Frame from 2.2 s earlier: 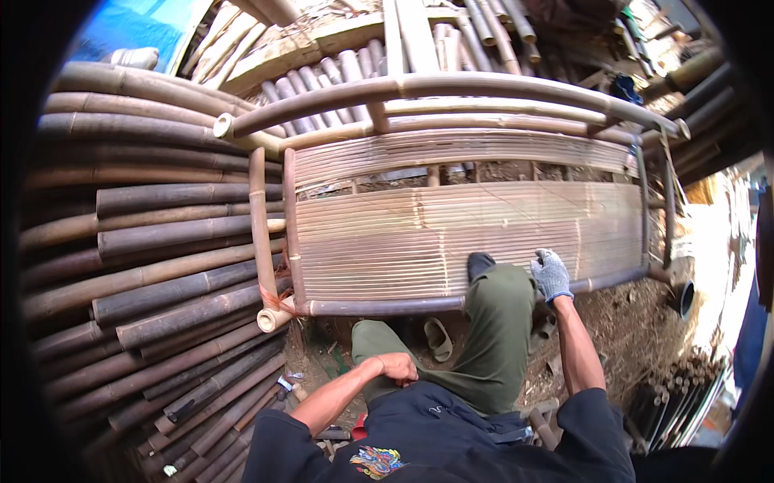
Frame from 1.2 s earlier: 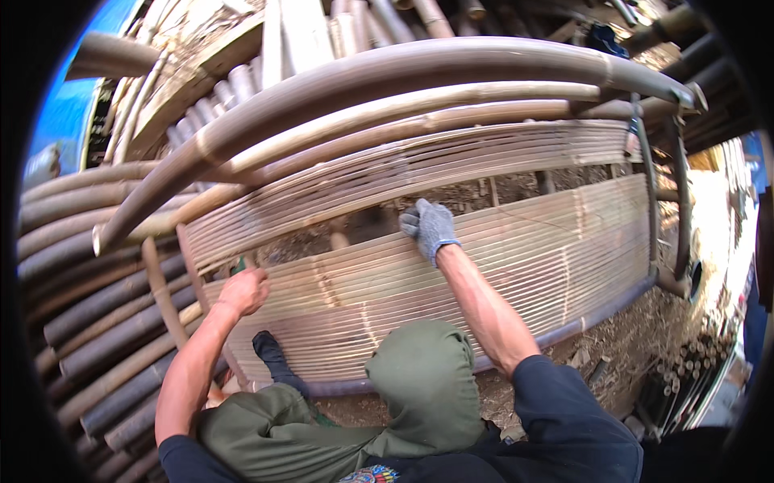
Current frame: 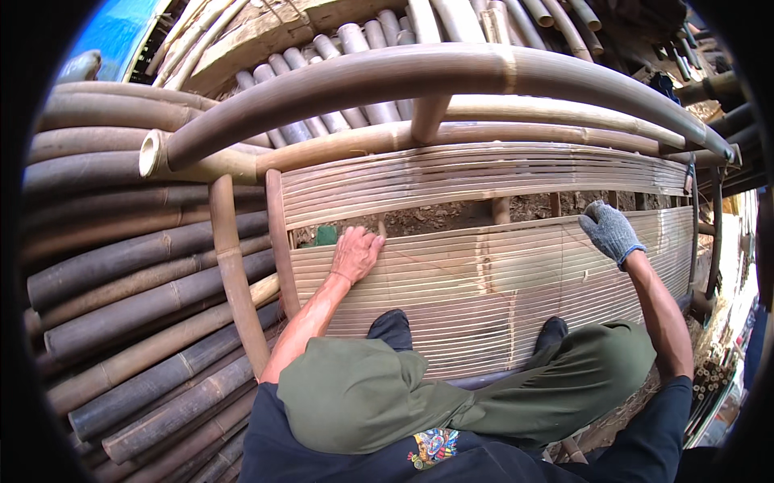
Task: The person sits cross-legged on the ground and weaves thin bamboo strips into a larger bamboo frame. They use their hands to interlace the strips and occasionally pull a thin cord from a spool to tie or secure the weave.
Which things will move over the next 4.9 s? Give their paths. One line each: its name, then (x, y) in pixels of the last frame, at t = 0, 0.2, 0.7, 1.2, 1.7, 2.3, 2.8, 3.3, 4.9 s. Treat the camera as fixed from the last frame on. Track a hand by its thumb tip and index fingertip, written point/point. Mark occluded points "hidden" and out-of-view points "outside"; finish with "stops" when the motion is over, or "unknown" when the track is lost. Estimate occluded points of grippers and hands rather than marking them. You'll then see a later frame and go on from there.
thin copper-colored tying cord: (484, 248) (436, 263) (399, 241) (406, 257) (382, 258) (393, 234) (394, 221) (376, 229) (410, 248)
left hand: (381, 240)/(374, 245) (382, 239)/(378, 242) (383, 237)/(378, 242) (383, 260)/(376, 240) (388, 244)/(375, 243) (378, 234)/(372, 231) (376, 229)/(377, 230) (375, 242)/(376, 242) (384, 241)/(382, 253)
right hand: (580, 217)/(589, 221) (507, 250)/(516, 245) (406, 251)/(415, 251) (423, 262)/(430, 259) (379, 277)/(382, 289) (408, 225)/(412, 226) (425, 209)/(420, 208) (381, 249)/(383, 239) (427, 252)/(446, 258)

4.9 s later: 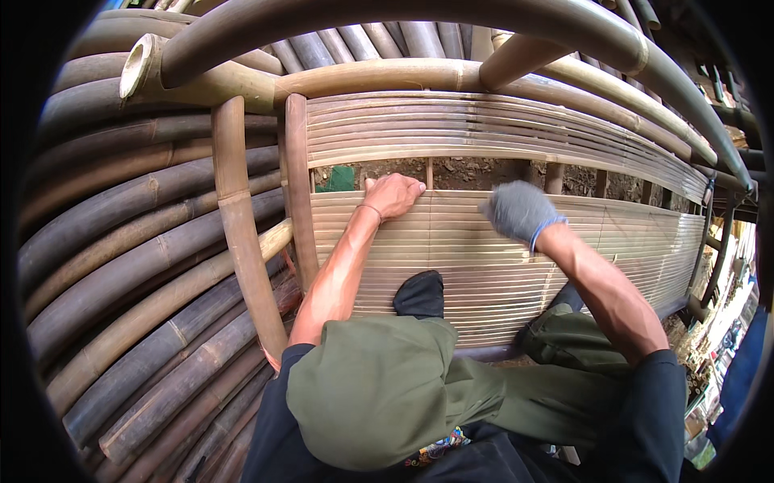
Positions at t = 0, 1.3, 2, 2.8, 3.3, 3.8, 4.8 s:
thin copper-colored tying cord: hidden (584, 206) (627, 274) (578, 186) (593, 180) (564, 171) (576, 269)
left hand: (421, 186)/(415, 199) (501, 216)/(508, 207) (613, 259)/(603, 251) (552, 185)/(549, 180) (580, 181)/(569, 180) (583, 185)/(574, 186) (591, 194)/(578, 190)
right hand: (481, 206)/(497, 215) (598, 215)/(600, 212) (681, 281)/(676, 297) (627, 184)/(626, 189) (644, 194)/(647, 188) (618, 217)/(608, 221) (618, 334)/(627, 332)

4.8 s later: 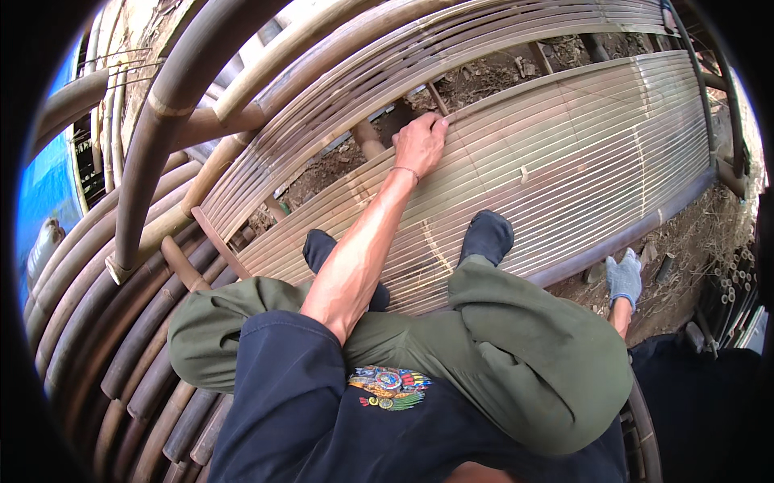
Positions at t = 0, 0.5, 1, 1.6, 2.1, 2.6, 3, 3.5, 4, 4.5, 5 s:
thin copper-colored tying cord: (532, 193) (463, 135) (488, 106) (465, 158) (502, 151) (502, 151) (502, 151) hidden hidden hidden hidden
thin copper-colored tying cord: (606, 102) (606, 102) (606, 102) (606, 102) (606, 102) (606, 102) (606, 102) (605, 86) (651, 134) (570, 84) (561, 72)
left hand: (447, 121)/(440, 122) (443, 130)/(442, 130) (447, 132)/(441, 129) (447, 129)/(444, 135) (433, 125)/(419, 122) unknown
right hand: (616, 258)/(632, 250) (473, 132)/(482, 131) (527, 74)/(522, 85) (475, 211)/(461, 203) (558, 195)/(555, 197) (625, 197)/(632, 181) (618, 124)/(621, 108) (612, 198)/(609, 170) (680, 219)/(685, 209) (577, 102)/(579, 103) (612, 57)/(612, 58)

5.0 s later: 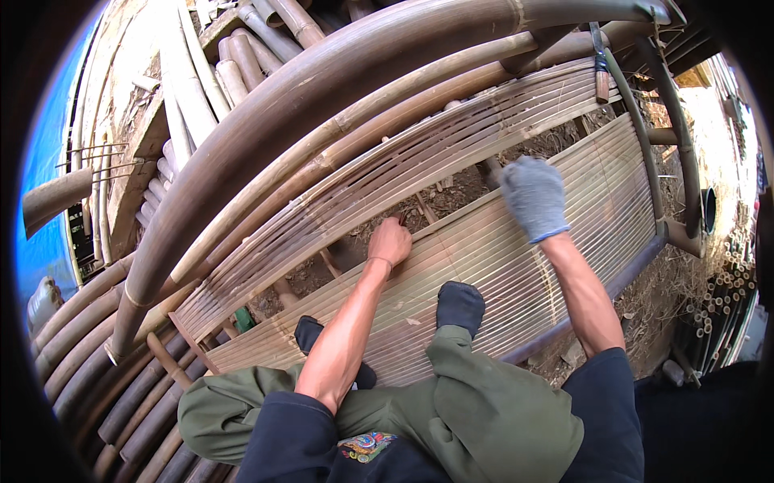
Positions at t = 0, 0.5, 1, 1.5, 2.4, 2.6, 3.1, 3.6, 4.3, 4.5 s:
thin copper-colored tying cord: (453, 205) (424, 213) (498, 286) (442, 232) (451, 256) (450, 259) (480, 246) (480, 246) hidden hidden
left hand: (402, 229)/(402, 222) (417, 223)/(416, 224) (425, 231)/(422, 230) (428, 235)/(424, 233) (430, 231)/(424, 232) (430, 231)/(424, 231) (427, 219)/(410, 201) (473, 58)/(405, 33) (431, 58)/(362, 28) (426, 56)/outside
right hand: (510, 176)/(513, 174) (443, 211)/(442, 197) (561, 336)/(559, 333) (448, 240)/(460, 226) (473, 287)/(477, 284) (467, 296)/(464, 290) (519, 255)/(510, 265) (619, 304)/(620, 298) (539, 202)/(543, 200) (579, 180)/(581, 157)

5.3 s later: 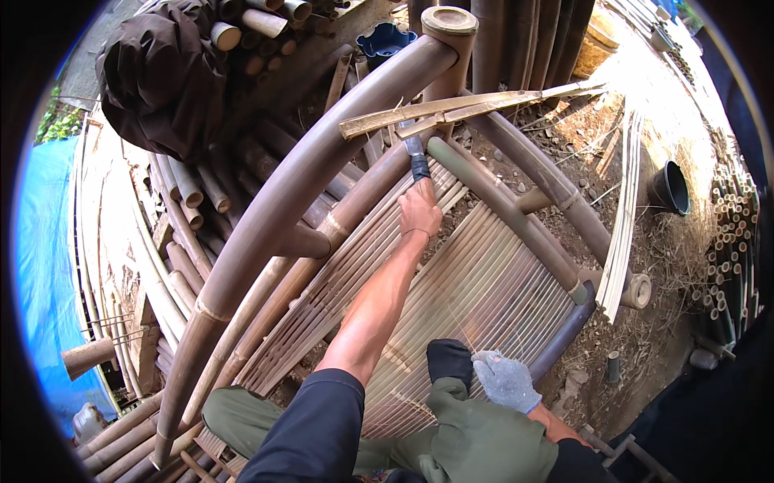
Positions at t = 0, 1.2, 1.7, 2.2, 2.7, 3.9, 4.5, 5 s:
thin copper-colored tying cord: (460, 302) (419, 265) (423, 274) (484, 321) (439, 275) (430, 299) hidden hidden
left hand: (436, 206)/(412, 193) (421, 270)/(418, 278) (423, 284)/(425, 284) (417, 278)/(414, 280) (424, 279)/(423, 280) (425, 282)/(423, 278) (395, 308)/(384, 293) (341, 329)/(327, 327)
right hand: (482, 363)/(480, 357) (426, 261)/(427, 258) (431, 284)/(421, 263) (562, 346)/(557, 347) (453, 281)/(458, 264) (446, 334)/(441, 330) (457, 243)/(459, 240) (461, 198)/(459, 188)

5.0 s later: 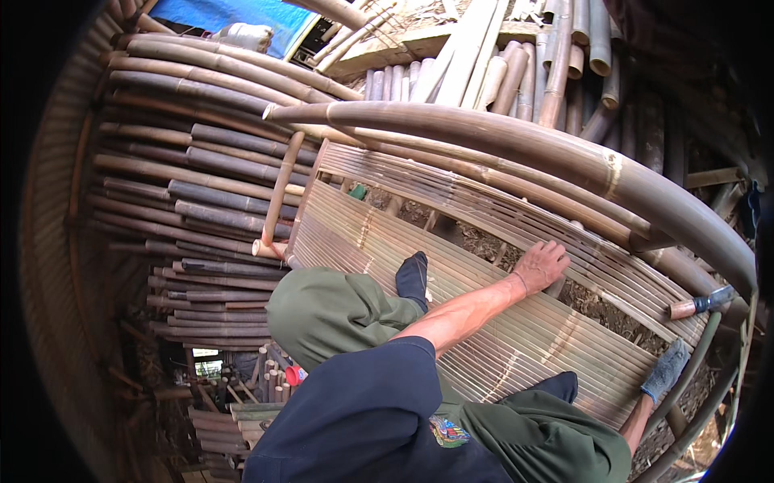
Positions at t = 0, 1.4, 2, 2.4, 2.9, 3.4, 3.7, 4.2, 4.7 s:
long thin bamboo strip: (435, 208) (466, 237) (456, 230) stops
thin copper-colored tying cord: hidden (670, 412) (623, 332) (624, 327) (629, 342) (616, 384) (639, 361) (627, 348) (636, 366)
left hand: (561, 278)/(560, 264) (619, 333)/(621, 324) (611, 314)/(604, 311) (624, 324)/(616, 323) (623, 343)/(619, 342) (624, 332)/(614, 331) (623, 335)/(616, 334) stops
right hand: (673, 347)/(679, 342) (668, 460)/(671, 455) (646, 338)/(645, 340) (629, 336)/(628, 336) (629, 353)/(635, 347) (616, 434)/(619, 439) (632, 380)/(653, 378) (630, 357)/(629, 363) (643, 392)/(638, 387)

